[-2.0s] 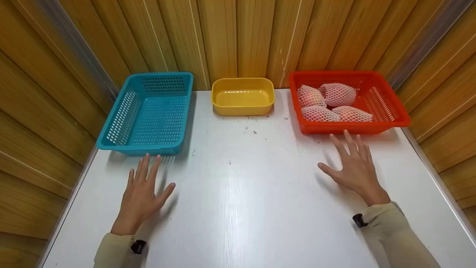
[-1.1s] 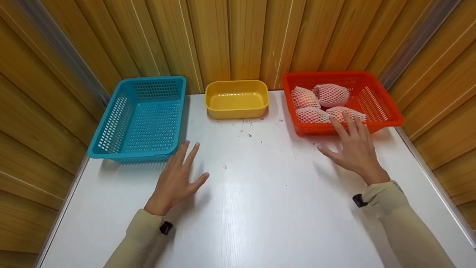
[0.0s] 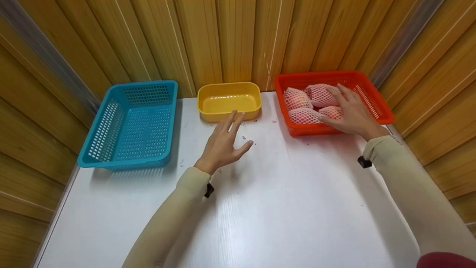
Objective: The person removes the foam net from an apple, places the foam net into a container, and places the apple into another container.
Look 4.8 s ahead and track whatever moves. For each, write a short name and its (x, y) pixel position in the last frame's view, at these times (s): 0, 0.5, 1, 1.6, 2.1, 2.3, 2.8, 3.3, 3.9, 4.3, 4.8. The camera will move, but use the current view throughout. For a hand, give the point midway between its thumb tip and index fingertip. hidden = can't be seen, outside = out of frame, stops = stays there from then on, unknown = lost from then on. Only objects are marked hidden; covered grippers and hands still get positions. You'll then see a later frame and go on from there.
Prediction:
left hand: (253, 129) (271, 122) (284, 118) (295, 117) stops
right hand: (328, 105) (326, 93) (328, 84) (325, 82) (322, 87) (322, 89) (320, 92) (317, 96) stops

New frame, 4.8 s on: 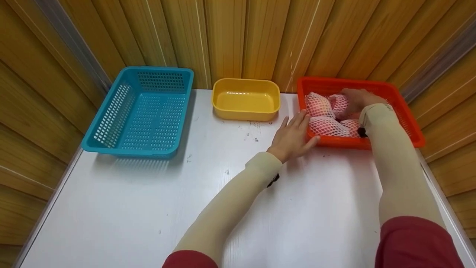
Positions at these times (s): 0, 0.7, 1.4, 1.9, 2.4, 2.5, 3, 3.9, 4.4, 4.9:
red apple: (342, 105) (347, 98) stops
white foam net: (339, 105) (344, 98) stops
right hand: (339, 108) (345, 100) (350, 97) (349, 99) stops

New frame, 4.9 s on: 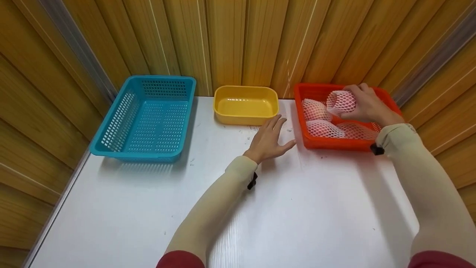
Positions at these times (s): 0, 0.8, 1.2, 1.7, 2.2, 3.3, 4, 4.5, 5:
red apple: (344, 103) (341, 105) (338, 106) (336, 107) (330, 107) (312, 108) (295, 108) (279, 110) (268, 114)
white foam net: (341, 103) (338, 105) (335, 106) (333, 107) (327, 107) (308, 108) (291, 108) (276, 110) (265, 115)
left hand: (295, 133) (281, 133) (274, 133) (268, 132) (260, 132) (241, 132) (235, 133) stops
right hand: (344, 106) (339, 109) (337, 111) (335, 110) (330, 110) (312, 112) (295, 113) (279, 115) (268, 118)

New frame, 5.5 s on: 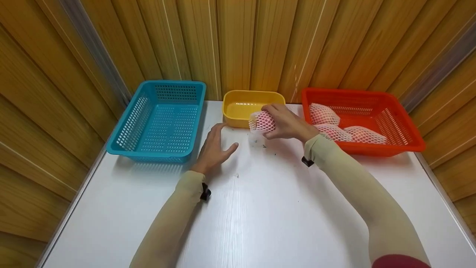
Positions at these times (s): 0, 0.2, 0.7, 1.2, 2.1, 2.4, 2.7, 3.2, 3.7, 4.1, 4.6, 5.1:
red apple: (266, 122) (262, 124) (255, 128) (248, 134) (245, 138) (246, 137) (246, 137) (246, 138) (247, 137) stops
white foam net: (263, 122) (259, 124) (252, 128) (246, 134) (243, 138) (244, 137) (243, 138) (245, 137) (247, 137) (250, 138) stops
right hand: (266, 126) (263, 127) (256, 132) (250, 137) (246, 141) (247, 140) (247, 140) (249, 141) (254, 140) (260, 140) (269, 142) (275, 145)

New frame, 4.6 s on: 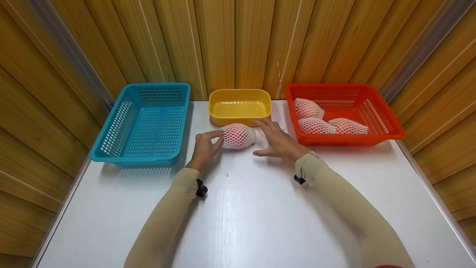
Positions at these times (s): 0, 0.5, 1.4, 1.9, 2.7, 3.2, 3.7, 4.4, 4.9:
left hand: (228, 138) (233, 136) (241, 136) (243, 135) (242, 135) (241, 136) (241, 135) (241, 135) (236, 134)
right hand: (257, 139) (263, 142) (268, 147) (271, 148) (272, 147) (263, 141) (255, 139) stops

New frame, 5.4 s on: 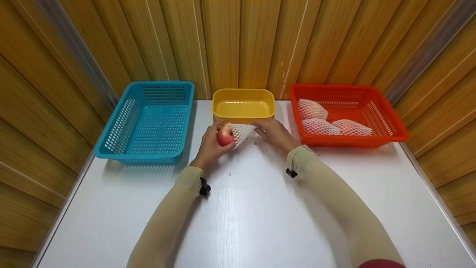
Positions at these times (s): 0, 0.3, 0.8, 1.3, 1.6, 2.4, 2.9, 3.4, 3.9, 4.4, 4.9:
white foam net: (241, 133) (239, 132) (240, 129) (243, 119) (243, 107) (240, 98) (244, 91) (249, 93) (246, 97) (248, 103) (251, 104)
left hand: (234, 134) (229, 136) (224, 138) (225, 138) stops
right hand: (253, 128) (254, 127) (254, 122) (254, 112) (254, 104) (251, 104) (255, 97) (257, 98) (253, 101) (255, 107) (257, 111)

